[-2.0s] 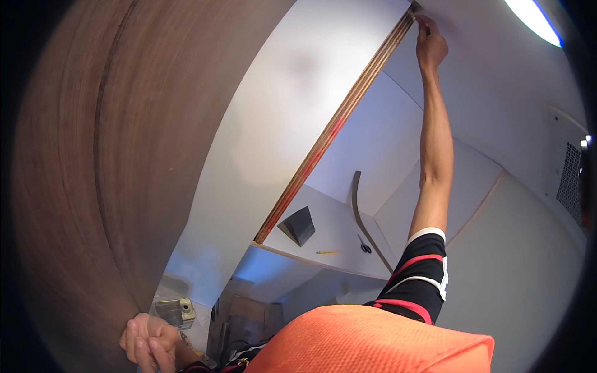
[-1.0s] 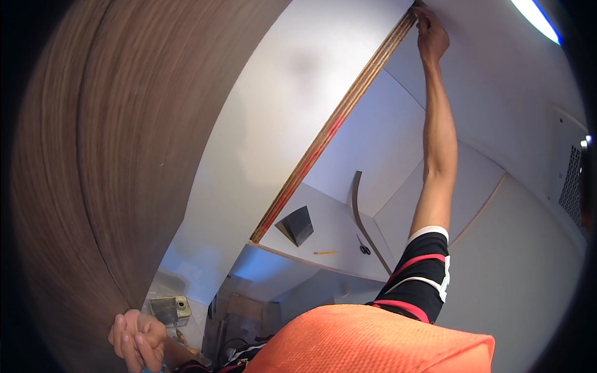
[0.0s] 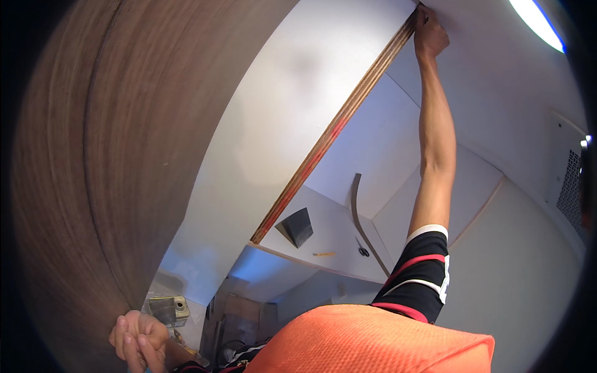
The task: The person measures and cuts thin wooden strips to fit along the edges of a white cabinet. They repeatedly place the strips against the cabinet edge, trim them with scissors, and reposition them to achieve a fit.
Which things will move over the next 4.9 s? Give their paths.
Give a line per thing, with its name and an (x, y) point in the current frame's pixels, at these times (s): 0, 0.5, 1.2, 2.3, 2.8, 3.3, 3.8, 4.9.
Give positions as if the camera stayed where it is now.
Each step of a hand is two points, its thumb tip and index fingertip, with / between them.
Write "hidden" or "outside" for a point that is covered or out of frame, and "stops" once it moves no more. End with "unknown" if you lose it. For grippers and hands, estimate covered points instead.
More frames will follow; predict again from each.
small folded sandpaper piece: hidden hidden (419, 19) (422, 19) (434, 92) (332, 251) hidden hidden
left hand: (146, 349)/(128, 345) (158, 353)/(130, 350) (146, 347)/(131, 335) (139, 342)/(128, 334) (131, 344)/(116, 324) (131, 318)/(105, 300) (58, 307)/(50, 297) unknown
right hand: (421, 12)/(425, 13) (421, 12)/(424, 14) (425, 28)/(423, 23) (427, 28)/(428, 24) (437, 97)/(434, 95) (336, 252)/(332, 251) (232, 319)/(231, 320) (202, 332)/(202, 332)

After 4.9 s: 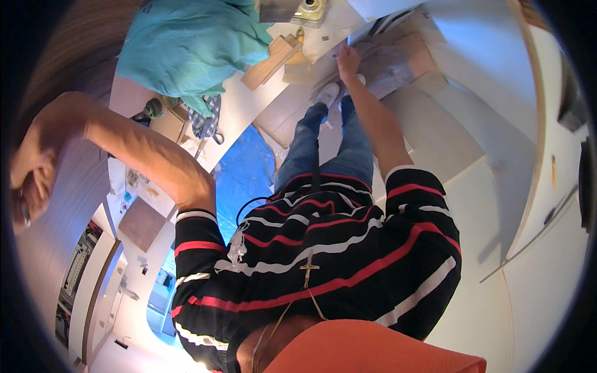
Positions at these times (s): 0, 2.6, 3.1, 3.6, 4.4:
right hand: (341, 47)/(341, 47) outside outside outside outside

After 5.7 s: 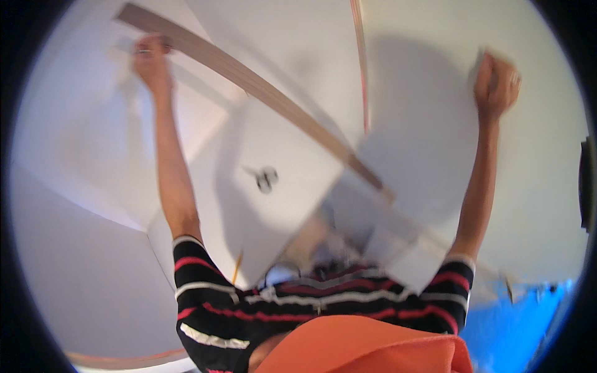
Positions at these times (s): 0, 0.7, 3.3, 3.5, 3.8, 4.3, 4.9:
long wood-grain edging strip: (266, 93) (368, 21) (356, 85) (332, 29) outside outside (341, 29)
right hand: (485, 55)/(486, 55) (473, 72)/(474, 65) (353, 127)/(360, 118) (354, 125)/(361, 117) (354, 125)/(360, 117) (353, 128)/(361, 118) (556, 280)/(561, 273)

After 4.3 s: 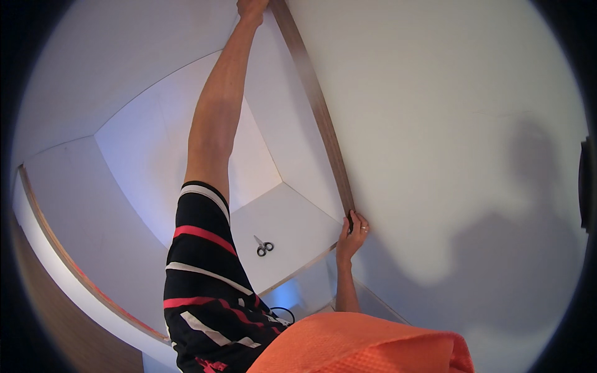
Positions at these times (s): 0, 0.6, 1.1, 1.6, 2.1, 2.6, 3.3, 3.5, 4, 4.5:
long wood-grain edging strip: (319, 107) (337, 134) (343, 121) (350, 107) (357, 91) (365, 98) (360, 95) stops
yellow pencil: (227, 298) (227, 298) (227, 298) (226, 312) (323, 192) hidden hidden hidden hidden hidden
right hand: (345, 220)/(352, 213) outside/(485, 370) (279, 274)/(275, 269) (226, 305)/(229, 304) (321, 200)/(323, 196) outside outside outside outside outside

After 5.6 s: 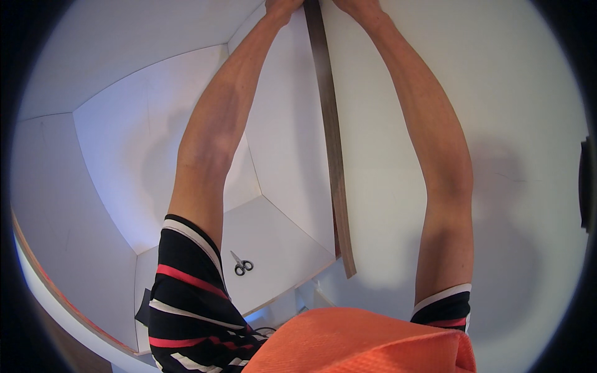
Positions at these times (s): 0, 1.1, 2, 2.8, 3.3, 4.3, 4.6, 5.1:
long wood-grain edging strip: (332, 131) (314, 136) (322, 215) (320, 208) (321, 208) (329, 216) (320, 128) (332, 123)
right hand: outside (325, 12)/(328, 6) outside outside outside outside outside outside

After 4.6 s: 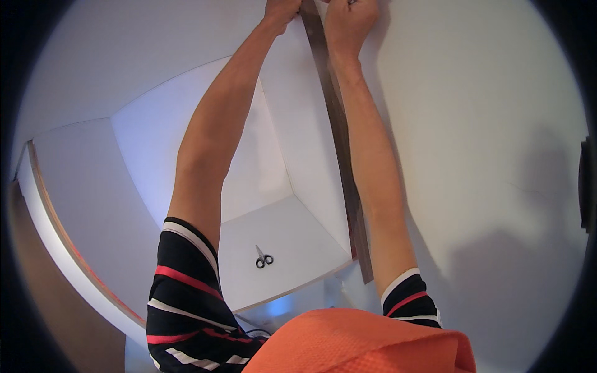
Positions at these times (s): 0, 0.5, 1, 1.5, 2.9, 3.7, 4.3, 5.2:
long wood-grain edging strip: (340, 135) (351, 131) (355, 132) (357, 132) (357, 133) (354, 137) (353, 137) (263, 231)
left hand: outside/(297, 0) outside outside/(306, 3) outside/(307, 0) outside/(307, 2) outside/(307, 6) outside/(307, 3) (238, 158)/(243, 165)
right hand: outside outside outside outside outside outside outside (307, 193)/(308, 190)

